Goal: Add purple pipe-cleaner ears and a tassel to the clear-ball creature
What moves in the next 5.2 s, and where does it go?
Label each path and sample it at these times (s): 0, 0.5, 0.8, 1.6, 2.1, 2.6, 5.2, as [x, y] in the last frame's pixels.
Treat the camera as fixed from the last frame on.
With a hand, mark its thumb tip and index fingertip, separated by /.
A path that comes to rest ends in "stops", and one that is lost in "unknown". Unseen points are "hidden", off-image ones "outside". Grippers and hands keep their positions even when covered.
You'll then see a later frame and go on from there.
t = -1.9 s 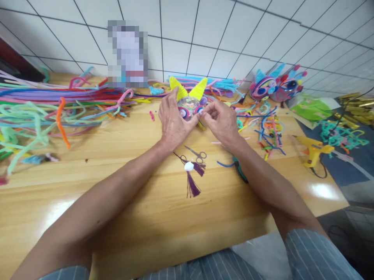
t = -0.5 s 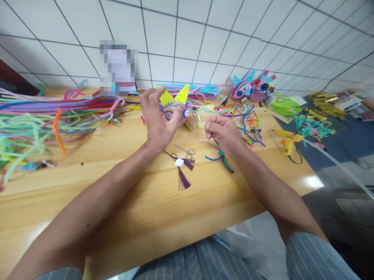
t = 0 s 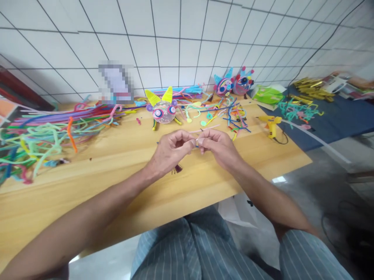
yellow hot glue gun: [272, 123] [272, 123] [272, 123] [270, 131] [268, 139] [246, 166] [243, 167]
tiny white dot piece: hidden [200, 158] [220, 170] stops
left hand: [197, 143]/[194, 144] [198, 160]/[196, 165] [190, 157]/[191, 163] [198, 177]/[197, 183] stops
right hand: [196, 141]/[198, 143] [213, 160]/[212, 157] [237, 163]/[238, 163] unknown

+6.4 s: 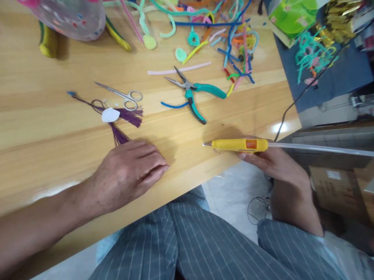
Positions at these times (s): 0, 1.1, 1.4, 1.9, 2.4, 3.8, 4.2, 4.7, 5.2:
yellow hot glue gun: [240, 145] [255, 143] [242, 157] [237, 165] [232, 166] [224, 169] [225, 165] [294, 79] [299, 57]
tiny white dot piece: [203, 145] [197, 142] [177, 150] [171, 156] hidden hidden [167, 155] [161, 146] [158, 136]
left hand: [164, 164]/[164, 169] [171, 160]/[168, 164] [170, 175]/[170, 166] [165, 181]/[162, 171] [160, 178]/[158, 173] [159, 172]/[158, 170] [155, 168]/[156, 167] [155, 156]/[150, 159] [150, 146]/[141, 150]
right hand: [237, 153]/[236, 155] [245, 157]/[238, 154] [233, 171]/[231, 164] [227, 174]/[225, 168] [223, 176]/[224, 171] [219, 172]/[211, 160] [221, 172]/[217, 162] [281, 83]/[279, 90] [281, 76]/[283, 86]

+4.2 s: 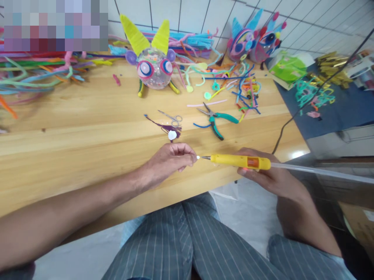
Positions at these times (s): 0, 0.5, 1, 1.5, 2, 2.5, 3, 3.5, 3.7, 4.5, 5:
clear-ball creature with yellow horns: [154, 68] [154, 68] [154, 68] [154, 68] [154, 68] [154, 68] [156, 69] [155, 76] [153, 73] [151, 77] [151, 77]
yellow hot glue gun: [240, 162] [293, 113] [291, 102] stops
tiny white dot piece: [198, 157] [195, 151] [194, 142] [197, 147] [195, 143] [162, 101] [152, 93] [147, 92] [140, 84] hidden hidden
left hand: [196, 160]/[195, 162] [194, 155]/[189, 157] [195, 146]/[187, 149] [201, 151]/[191, 155] [197, 147]/[190, 150] [164, 103]/[159, 111] [152, 96]/[151, 103] [147, 96]/[146, 100] [139, 88]/[139, 96] [136, 86]/[138, 94] [137, 84]/[140, 94]
right hand: [237, 170]/[234, 165] [283, 115]/[283, 120] [282, 111]/[285, 118] [214, 147]/[209, 150] [205, 143]/[200, 141] [186, 83]/[186, 72] [172, 52]/[168, 46] [165, 62]/[170, 63] [163, 68]/[171, 70] [159, 74]/[167, 76] [157, 73]/[166, 76]

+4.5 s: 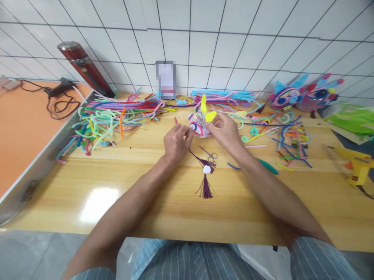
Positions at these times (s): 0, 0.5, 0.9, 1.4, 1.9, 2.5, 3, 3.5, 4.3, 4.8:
clear-ball creature with yellow horns: [200, 124] [200, 124] [200, 125] [200, 124] [200, 125] [200, 125] [201, 124] [205, 115] stops
left hand: [189, 129]/[189, 135] [190, 129]/[190, 134] [191, 129]/[191, 133] [188, 126]/[187, 132] [190, 126]/[189, 131] [188, 126]/[187, 131] [181, 122]/[181, 128] [183, 126]/[183, 128] [199, 129]/[195, 119] [201, 128]/[196, 119]
right hand: [206, 124]/[213, 126] [205, 123]/[212, 125] [206, 124]/[211, 126] [206, 124]/[212, 125] [206, 124]/[212, 126] [207, 124]/[213, 125] [214, 117]/[213, 115] [216, 108]/[217, 106] [214, 126]/[216, 115] [207, 126]/[213, 117]

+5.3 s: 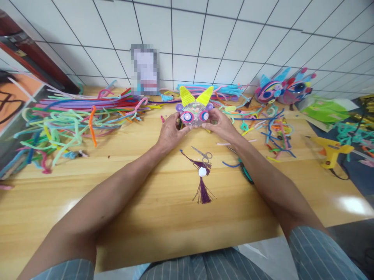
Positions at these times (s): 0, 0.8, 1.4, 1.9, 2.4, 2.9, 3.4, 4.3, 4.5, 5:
purple tassels on a cord: [203, 190] [203, 190] [203, 190] [203, 190] [203, 190] [203, 190] [204, 191] [200, 191] [199, 189] [197, 184]
small silver scissors: [203, 156] [203, 156] [203, 156] [203, 156] [203, 156] [203, 156] [201, 151] [223, 141] hidden hidden
white oval paper piece: [202, 172] [202, 172] [202, 172] [202, 172] [210, 163] hidden hidden hidden hidden hidden
right hand: [201, 125]/[203, 114] [225, 125]/[226, 115] [241, 208]/[229, 191] [234, 156]/[230, 156] [211, 169]/[207, 160] [260, 126]/[253, 123] [206, 156]/[205, 154] [228, 143]/[224, 142] [241, 132]/[236, 131] [225, 161]/[225, 160]

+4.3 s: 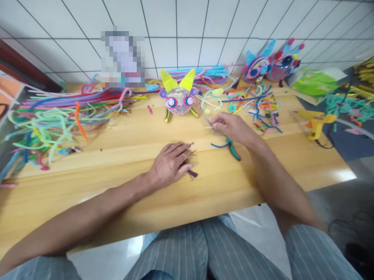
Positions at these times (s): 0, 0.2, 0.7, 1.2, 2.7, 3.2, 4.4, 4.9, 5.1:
purple tassels on a cord: [191, 172] [190, 170] [188, 166] [190, 167] [181, 169] stops
left hand: [191, 166]/[192, 152] [199, 174]/[202, 151] [186, 149]/[184, 145] [189, 138]/[182, 133] [182, 142]/[184, 137] [179, 135]/[179, 142] [180, 138]/[180, 143] stops
right hand: [215, 125]/[211, 125] [228, 113]/[223, 113] [214, 143]/[214, 142] [214, 139]/[209, 133] [181, 139]/[180, 126] [183, 140]/[178, 128] [185, 139]/[181, 141] stops

